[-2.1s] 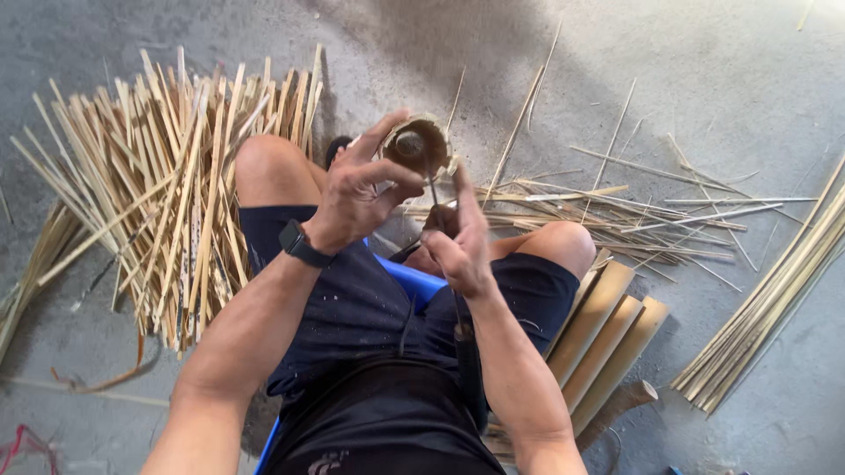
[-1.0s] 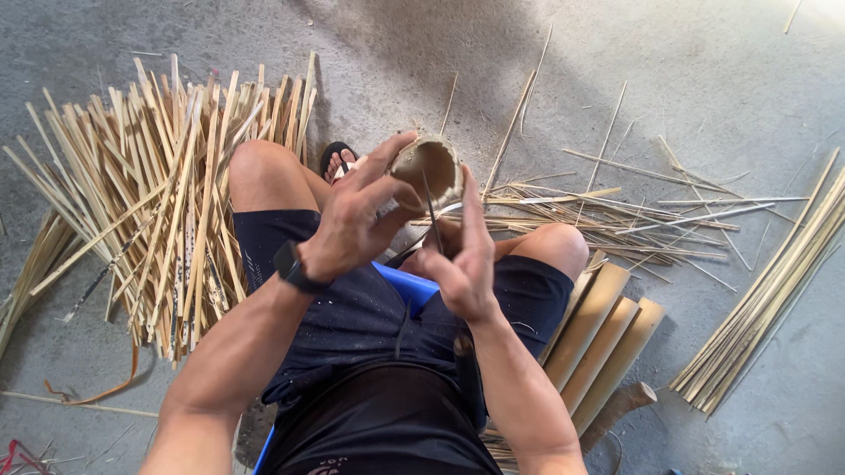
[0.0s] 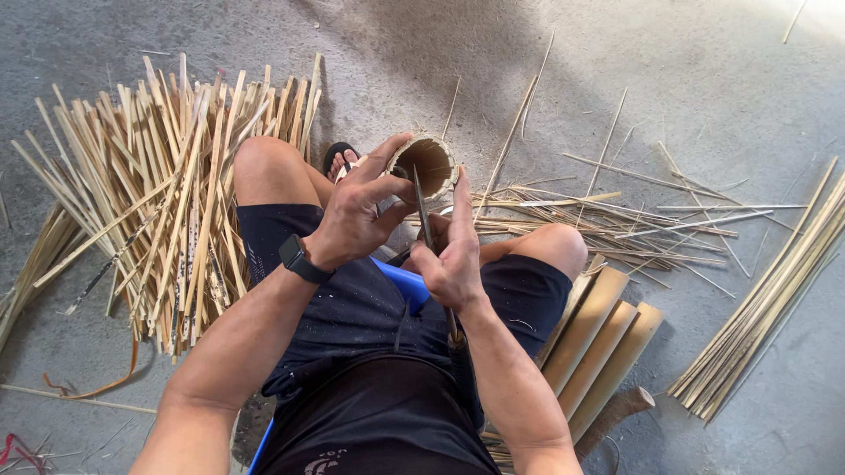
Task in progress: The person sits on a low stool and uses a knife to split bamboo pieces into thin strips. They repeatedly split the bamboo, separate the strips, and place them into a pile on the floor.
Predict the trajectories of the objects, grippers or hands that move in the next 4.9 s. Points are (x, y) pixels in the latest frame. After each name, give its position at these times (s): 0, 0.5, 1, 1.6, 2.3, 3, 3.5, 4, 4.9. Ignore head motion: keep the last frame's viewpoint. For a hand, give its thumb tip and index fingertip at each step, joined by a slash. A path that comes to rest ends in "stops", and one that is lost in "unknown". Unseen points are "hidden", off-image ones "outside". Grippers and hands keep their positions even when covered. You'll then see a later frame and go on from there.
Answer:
hollow bamboo tube: (421, 170) (426, 175) (418, 155) (422, 166) (429, 152) (427, 167) (416, 166) (425, 165) (421, 160)
right hand: (420, 247)/(469, 171) (425, 257)/(473, 175) (425, 232)/(449, 172) (420, 242)/(464, 168) (425, 225)/(446, 178) (424, 238)/(463, 162) (420, 235)/(435, 183) (433, 243)/(461, 170) (426, 242)/(456, 159)

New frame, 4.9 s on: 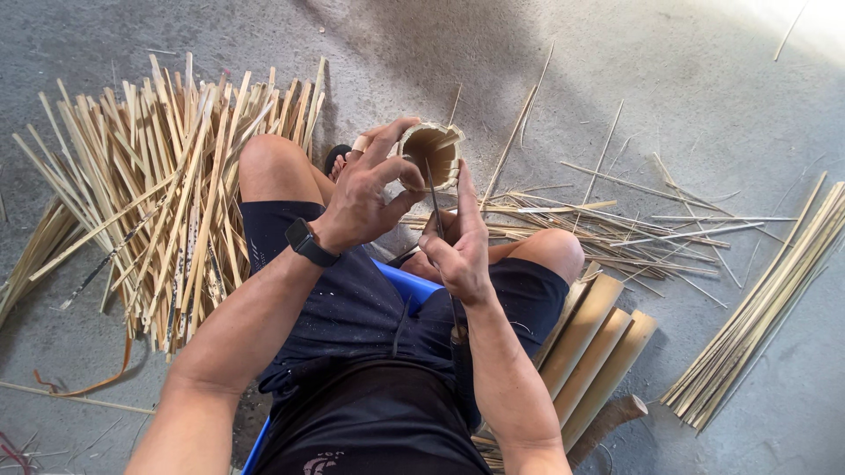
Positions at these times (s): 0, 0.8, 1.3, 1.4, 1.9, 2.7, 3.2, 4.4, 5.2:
hollow bamboo tube: (428, 158) (428, 156) (427, 164) (429, 160) (411, 153) (424, 158) (425, 160) (418, 143) (422, 109)
large knife with black handle: (454, 306) (453, 302) (453, 311) (456, 314) (449, 311) (447, 302) (447, 304) (444, 293) (450, 288)
left hand: (419, 194)/(416, 182) (419, 196)/(422, 180) (423, 204)/(423, 191) (418, 209)/(417, 197) (408, 197)/(401, 182) (418, 196)/(421, 183) (416, 200)/(421, 185) (429, 187)/(422, 173) (443, 151)/(418, 136)
right hand: (430, 239)/(462, 159) (432, 241)/(462, 156) (434, 252)/(466, 162) (433, 253)/(462, 175) (427, 250)/(446, 177) (427, 234)/(454, 152) (428, 237)/(454, 154) (418, 215)/(421, 184) (425, 207)/(425, 219)

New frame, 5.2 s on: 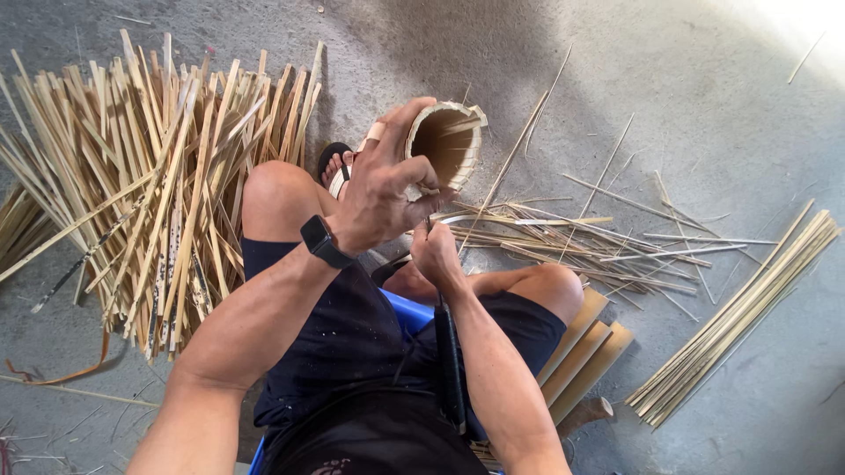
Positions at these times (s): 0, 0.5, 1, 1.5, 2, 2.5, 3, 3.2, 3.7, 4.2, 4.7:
hollow bamboo tube: (433, 152) (451, 170) (460, 186) (455, 194) (465, 181) (488, 128) (455, 157) (444, 152) (417, 101) (441, 227) (435, 235)
large knife with black handle: (444, 317) (445, 301) (444, 326) (461, 306) (474, 290) (438, 370) (431, 341) stops
thin bamboo strip: hidden hidden hidden hidden hidden hidden hidden hidden (556, 244) (697, 314) (726, 388)
left hand: (452, 197)/(428, 183) (460, 212)/(441, 198) (463, 213)/(448, 201) (481, 236)/(467, 228) (484, 229)/(471, 223) (486, 213)/(506, 186) (469, 239)/(486, 204) (475, 251)/(479, 205) (457, 186)/(432, 179) (458, 352)/(455, 339) outside
right hand: (419, 223)/(418, 233) (404, 209)/(411, 207) (403, 202)/(414, 201) (385, 183)/(399, 181) (432, 234)/(448, 229) (384, 387)/(398, 344) (442, 244)/(462, 219) (435, 225)/(443, 210) (606, 271)/(591, 268) (774, 393)/(763, 372) outside

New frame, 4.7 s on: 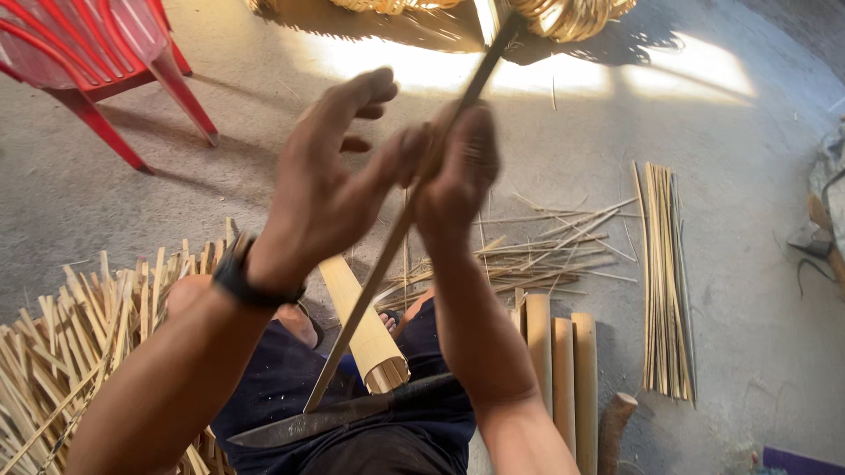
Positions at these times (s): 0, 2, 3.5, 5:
hollow bamboo tube: (360, 323) (360, 323) (375, 326) (335, 274)
thin bamboo strip: (416, 205) (385, 215) hidden hidden
large pile of bamboo strips: (99, 356) (99, 356) (131, 379) (107, 382)
left hand: (402, 143)/(388, 95) (248, 305)/(258, 316) (171, 382)/(82, 395) (321, 327)/(306, 254)
right hand: (479, 123)/(438, 130) (370, 224)/(368, 230) (383, 376)/(402, 331) (351, 262)/(343, 272)

